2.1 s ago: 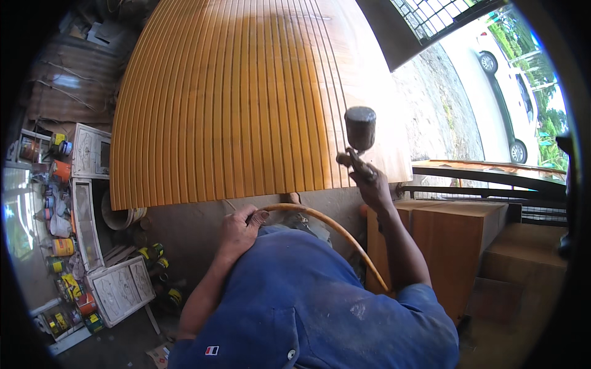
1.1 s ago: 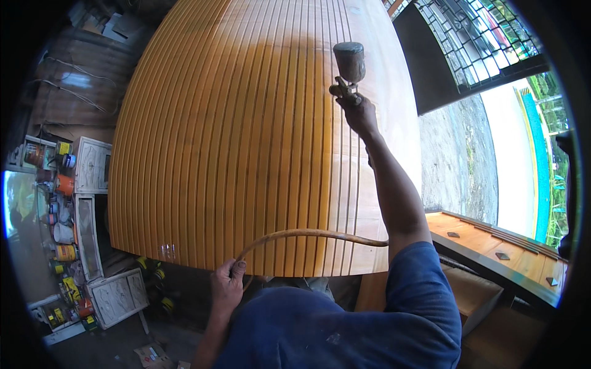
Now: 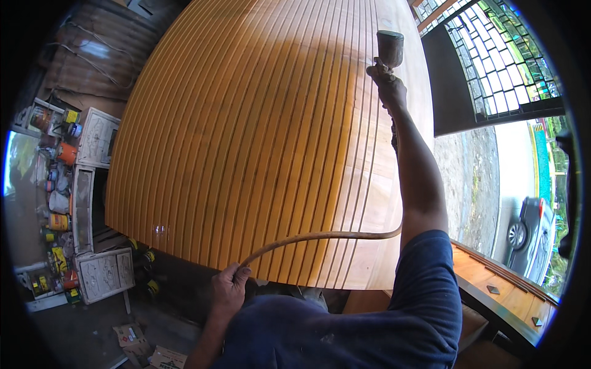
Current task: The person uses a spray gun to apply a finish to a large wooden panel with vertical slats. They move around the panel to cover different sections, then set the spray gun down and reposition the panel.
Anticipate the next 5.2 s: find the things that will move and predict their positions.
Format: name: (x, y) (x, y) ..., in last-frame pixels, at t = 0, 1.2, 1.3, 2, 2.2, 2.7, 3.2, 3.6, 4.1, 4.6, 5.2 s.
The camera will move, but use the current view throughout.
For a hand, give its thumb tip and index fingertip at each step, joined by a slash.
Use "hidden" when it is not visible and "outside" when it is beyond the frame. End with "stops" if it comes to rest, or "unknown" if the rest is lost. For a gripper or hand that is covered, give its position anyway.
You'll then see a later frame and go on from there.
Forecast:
metal spray gun with cup: (387, 63) (360, 243) (359, 249) (368, 267) (348, 281) (371, 182) (383, 88) (386, 69) (366, 194) (354, 104) (326, 255)
orange air hose: (319, 235) (306, 320) (305, 321) (294, 325) (293, 327) (308, 271) (314, 229) (316, 232) (322, 295) (294, 275) (286, 326)
left hand: (251, 267)/(241, 278) (246, 306)/(238, 299) (247, 307)/(238, 300) (242, 302)/(233, 297) (247, 304)/(240, 297) (239, 261)/(234, 267) (239, 259)/(240, 271) (243, 262)/(242, 271) (260, 286)/(254, 286) (233, 284)/(232, 284) (249, 314)/(243, 302)
right hand: (369, 70)/(377, 83) (345, 263)/(353, 262) (343, 272)/(351, 271) (340, 287)/(348, 286) (331, 304)/(338, 298) (354, 202)/(362, 206) (368, 102)/(373, 103) (373, 86)/(373, 80) (362, 229)/(367, 222) (339, 137)/(349, 136) (323, 286)/(320, 275)

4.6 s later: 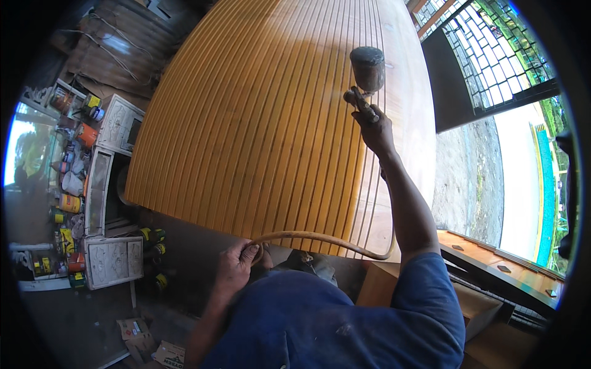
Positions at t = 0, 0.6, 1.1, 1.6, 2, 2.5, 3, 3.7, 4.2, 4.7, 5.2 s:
metal spray gun with cup: (365, 89) (349, 213) (368, 236) (372, 249) (391, 253) (392, 209) (398, 117) (398, 53) (394, 89) (390, 173) (392, 104)
orange air hose: (319, 237) (310, 293) (322, 299) (343, 310) (348, 320) (349, 313) (378, 271) (392, 213) (386, 236) (381, 282) (379, 255)
left hand: (259, 246)/(257, 249) (273, 278)/(267, 267) (292, 292)/(284, 279) (321, 308)/(315, 293) (330, 316)/(328, 301) (322, 299)/(316, 285) (341, 272)/(327, 263) (358, 239)/(344, 242) (350, 248)/(337, 250) (339, 275)/(328, 270) (337, 265)/(327, 262)
right hand: (354, 116)/(362, 116) (348, 244)/(343, 236) (371, 258)/(358, 255) (368, 271)/(360, 273) (380, 277)/(379, 272) (379, 232)/(386, 233) (391, 136)/(396, 138) (386, 64)/(389, 63) (389, 104)/(389, 105) (390, 200)/(391, 196) (387, 122)/(388, 119)

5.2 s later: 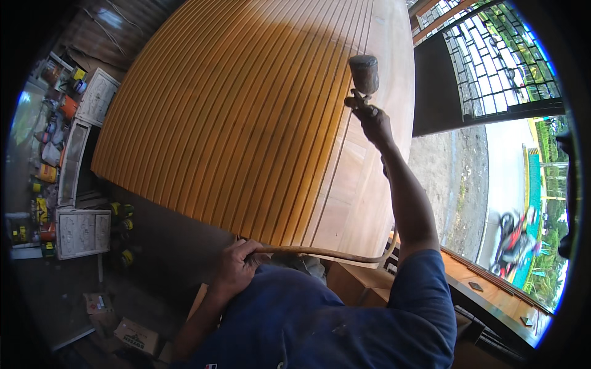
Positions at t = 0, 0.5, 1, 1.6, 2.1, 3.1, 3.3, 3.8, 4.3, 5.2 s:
metal spray gun with cup: (363, 92) (378, 63) (352, 154) (364, 101) (376, 58) (356, 153) (348, 185) (325, 241) (341, 196) (319, 251)
orange air hose: (325, 253) (335, 238) (330, 279) (332, 254) (343, 224) (323, 290) (312, 306) (293, 322) (290, 313) (280, 328)
left hand: (271, 257)/(263, 252) (272, 248)/(269, 246) (279, 265)/(272, 256) (279, 251)/(269, 247) (288, 240)/(275, 240) (269, 277)/(261, 266) (263, 289)/(256, 276) (256, 302)/(253, 288) (247, 294)/(242, 282) (244, 307)/(243, 294)
right hand: (355, 111)/(357, 109) (368, 76)/(367, 77) (349, 183)/(353, 181) (359, 123)/(365, 125) (364, 69)/(365, 66) (350, 179)/(357, 178) (339, 213)/(348, 212) (320, 271)/(327, 267) (326, 225)/(337, 227) (303, 278)/(314, 277)

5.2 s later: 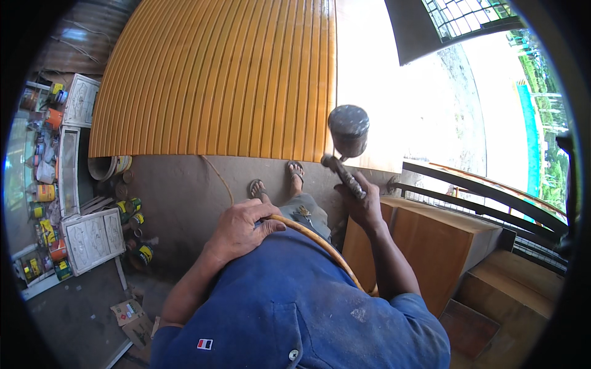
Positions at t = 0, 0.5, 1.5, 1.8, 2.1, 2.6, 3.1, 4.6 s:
metal spray gun with cup: (344, 155) (339, 139) (342, 71) (300, 135) (314, 75) (371, 38) (337, 48) outside
orange air hose: (328, 247) (321, 243) (309, 227) (321, 228) (317, 200) (335, 170) (295, 167) (261, 130)
left hand: (284, 227)/(279, 214) (279, 226)/(273, 215) (259, 218)/(253, 207) (269, 211)/(262, 199) (269, 198)/(261, 188) (294, 177)/(282, 169) (254, 175)/(243, 169) (299, 36)/(297, 25)
right hand: (336, 188)/(346, 185) (327, 172)/(335, 169) (324, 99)/(335, 103) (306, 166)/(307, 156) (313, 104)/(319, 102) (368, 56)/(361, 61) (334, 73)/(331, 76) outside

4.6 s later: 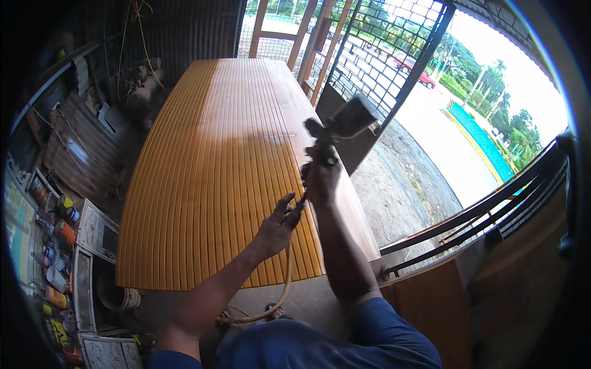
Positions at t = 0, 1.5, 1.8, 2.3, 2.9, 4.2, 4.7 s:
metal spray gun with cup: (332, 134) (90, 317) (102, 341) outside hidden hidden hidden
orange air hose: (287, 286) outside outside outside outside (218, 315) (218, 315)
left hand: (299, 213)/(293, 198) outside outside outside outside outside (256, 339)/(253, 334)
right hand: (316, 147)/(312, 150) (104, 328)/(112, 326) (117, 343)/(119, 342) outside unknown

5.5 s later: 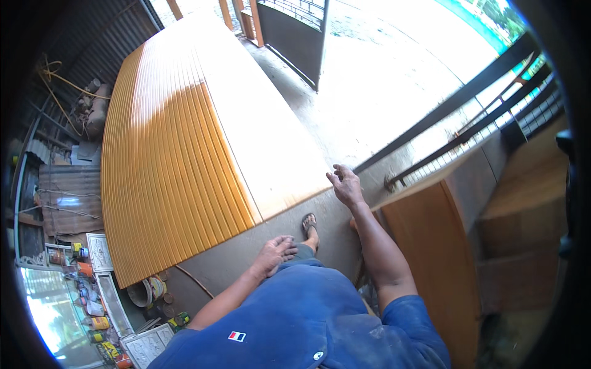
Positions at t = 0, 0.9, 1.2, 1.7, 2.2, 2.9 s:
large slatted wooden panel: (194, 148) (193, 131) (194, 111) (212, 83) (238, 77) (242, 59)
left hand: (287, 240)/(290, 240) (290, 257)/(289, 258) (289, 254)/(287, 259) (292, 188)/(287, 184) (319, 196)/(316, 185) (314, 178)/(314, 185)
right hand: (328, 176)/(336, 168) (314, 175)/(320, 165) (308, 184)/(314, 171) (329, 144)/(334, 135) (466, 166)/(467, 144) (437, 131)/(453, 129)

